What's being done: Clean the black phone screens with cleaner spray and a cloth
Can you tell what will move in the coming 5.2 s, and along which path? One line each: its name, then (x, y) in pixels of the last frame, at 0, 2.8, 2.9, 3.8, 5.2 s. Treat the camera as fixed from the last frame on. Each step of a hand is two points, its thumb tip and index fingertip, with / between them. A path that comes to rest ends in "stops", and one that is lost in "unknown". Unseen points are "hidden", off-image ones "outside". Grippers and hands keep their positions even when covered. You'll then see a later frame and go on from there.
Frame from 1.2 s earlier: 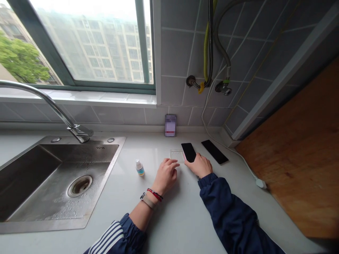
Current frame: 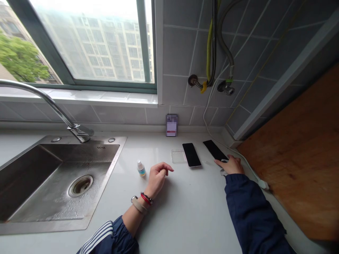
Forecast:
large black phone: (215, 151) (161, 166) (160, 165) stops
small spray bottle: (141, 169) (175, 163) (185, 166) (192, 169) (207, 167)
light grey cleaning cloth: (224, 171) (187, 189) stops
left hand: (165, 173)/(172, 171) (156, 158)/(164, 156) (156, 157)/(165, 155) (157, 156)/(168, 154) (153, 156)/(166, 152)
right hand: (214, 159)/(227, 156) (173, 160)/(169, 154) (185, 157)/(178, 160) (190, 157)/(192, 173) (184, 176)/(189, 176)

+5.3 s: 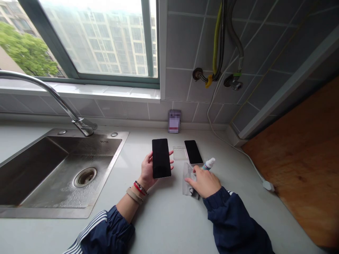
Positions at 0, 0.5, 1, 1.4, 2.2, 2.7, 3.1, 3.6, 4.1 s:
large black phone: (161, 158) (162, 159) (169, 165) (172, 167) (170, 166) (170, 172) (169, 173) (171, 174) (169, 170)
light grey cleaning cloth: (188, 181) (185, 174) (186, 166) (190, 163) (164, 166) (166, 160) (173, 152) (177, 150) (171, 155)
left hand: (155, 151)/(167, 148) (157, 151)/(169, 149) (165, 156)/(177, 158) (166, 156)/(180, 160) (158, 153)/(179, 160) (160, 153)/(179, 163) (160, 153)/(177, 159) (165, 156)/(181, 163) (159, 152)/(176, 158)
right hand: (187, 178)/(193, 174) (187, 169)/(191, 174) (192, 159)/(194, 164) (196, 156)/(196, 160) (165, 193)/(160, 175) (166, 184)/(164, 163) (168, 174)/(170, 155) (172, 169)/(178, 150) (165, 182)/(169, 159)

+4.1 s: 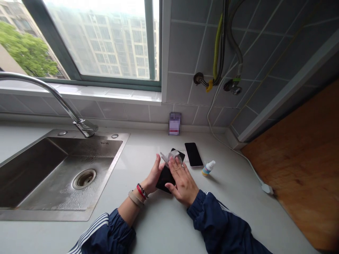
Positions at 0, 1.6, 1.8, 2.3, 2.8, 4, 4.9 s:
large black phone: (170, 172) (173, 177) (171, 174) (172, 175) (169, 163) (167, 163) (170, 172)
light grey cleaning cloth: (173, 158) (181, 151) (173, 156) (176, 152) (164, 166) (160, 172) (168, 166)
left hand: (160, 154)/(177, 160) (167, 161)/(182, 162) (162, 157)/(179, 161) (164, 157)/(181, 160) (153, 153)/(177, 158) (153, 153)/(175, 157) (159, 155)/(178, 163)
right hand: (166, 185)/(170, 162) (171, 177)/(178, 157) (166, 185)/(170, 162) (172, 173)/(178, 155) (158, 196)/(158, 172) (155, 208)/(156, 178) (164, 191)/(163, 170)

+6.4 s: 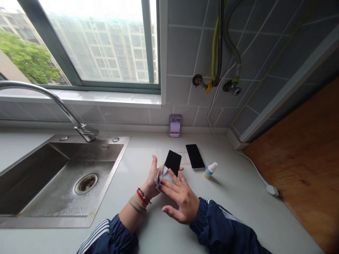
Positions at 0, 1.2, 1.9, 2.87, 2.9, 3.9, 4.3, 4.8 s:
large black phone: (171, 168) (172, 176) (172, 184) (168, 165) (169, 165) (169, 167) (171, 173) (171, 172)
light grey cleaning cloth: (163, 177) (170, 172) (179, 159) (167, 178) (169, 177) (163, 182) (180, 158) (182, 162)
left hand: (157, 156)/(178, 162) (163, 158)/(181, 171) (169, 161)/(184, 168) (158, 156)/(176, 160) (159, 156)/(177, 160) (157, 157)/(176, 162) (160, 156)/(177, 162) (160, 157)/(177, 161)
right hand: (162, 210)/(158, 185) (166, 200)/(162, 178) (176, 178)/(180, 158) (168, 201)/(163, 186) (169, 199)/(164, 184) (170, 214)/(162, 189) (183, 179)/(179, 159) (182, 170)/(184, 165)

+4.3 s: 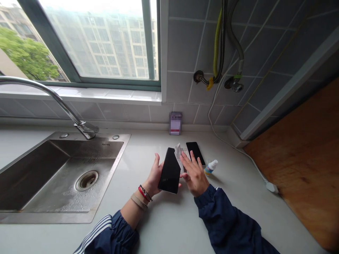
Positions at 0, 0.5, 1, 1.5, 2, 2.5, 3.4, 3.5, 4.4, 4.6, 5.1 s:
large black phone: (171, 171) (171, 169) (174, 171) (171, 169) (170, 169) (164, 167) (165, 167) (164, 166) (174, 171) stops
light grey cleaning cloth: (180, 155) (182, 160) (188, 171) (186, 167) (187, 162) (183, 160) (183, 164) (188, 157) (189, 164) (187, 172) (182, 177)
left hand: (160, 153)/(177, 160) (160, 154)/(177, 158) (162, 156)/(181, 159) (160, 155)/(177, 160) (159, 153)/(180, 163) (149, 151)/(174, 156) (152, 151)/(175, 158) (152, 150)/(175, 158) (166, 156)/(182, 162) (166, 157)/(181, 161) (168, 160)/(181, 163)
right hand: (183, 176)/(179, 156) (182, 167)/(184, 163) (197, 157)/(186, 164) (192, 159)/(189, 162) (195, 158)/(191, 159) (195, 156)/(185, 162) (183, 168)/(183, 166) (190, 163)/(190, 158) (187, 167)/(188, 169) (182, 175)/(185, 180) (180, 172)/(183, 173)

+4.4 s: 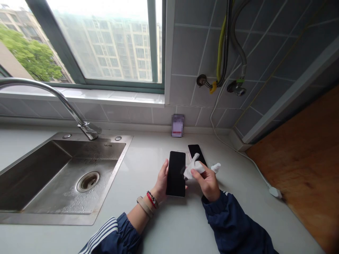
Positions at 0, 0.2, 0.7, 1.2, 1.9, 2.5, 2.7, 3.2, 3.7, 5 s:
large black phone: (176, 174) (176, 173) (176, 173) (172, 169) (172, 168) (171, 168) (170, 167) (174, 170) (178, 169) (179, 176)
light grey cleaning cloth: (193, 167) (190, 175) (185, 180) (183, 173) (189, 170) (192, 173) (191, 173) (188, 180) (180, 184) (181, 179)
right hand: (190, 170)/(192, 172) (185, 178)/(189, 183) (183, 174)/(186, 176) (180, 176)/(182, 182) (191, 170)/(186, 169) (193, 171)/(188, 168) (187, 175)/(185, 167) (183, 174)/(183, 170) (180, 176)/(180, 174) (184, 177)/(181, 180)

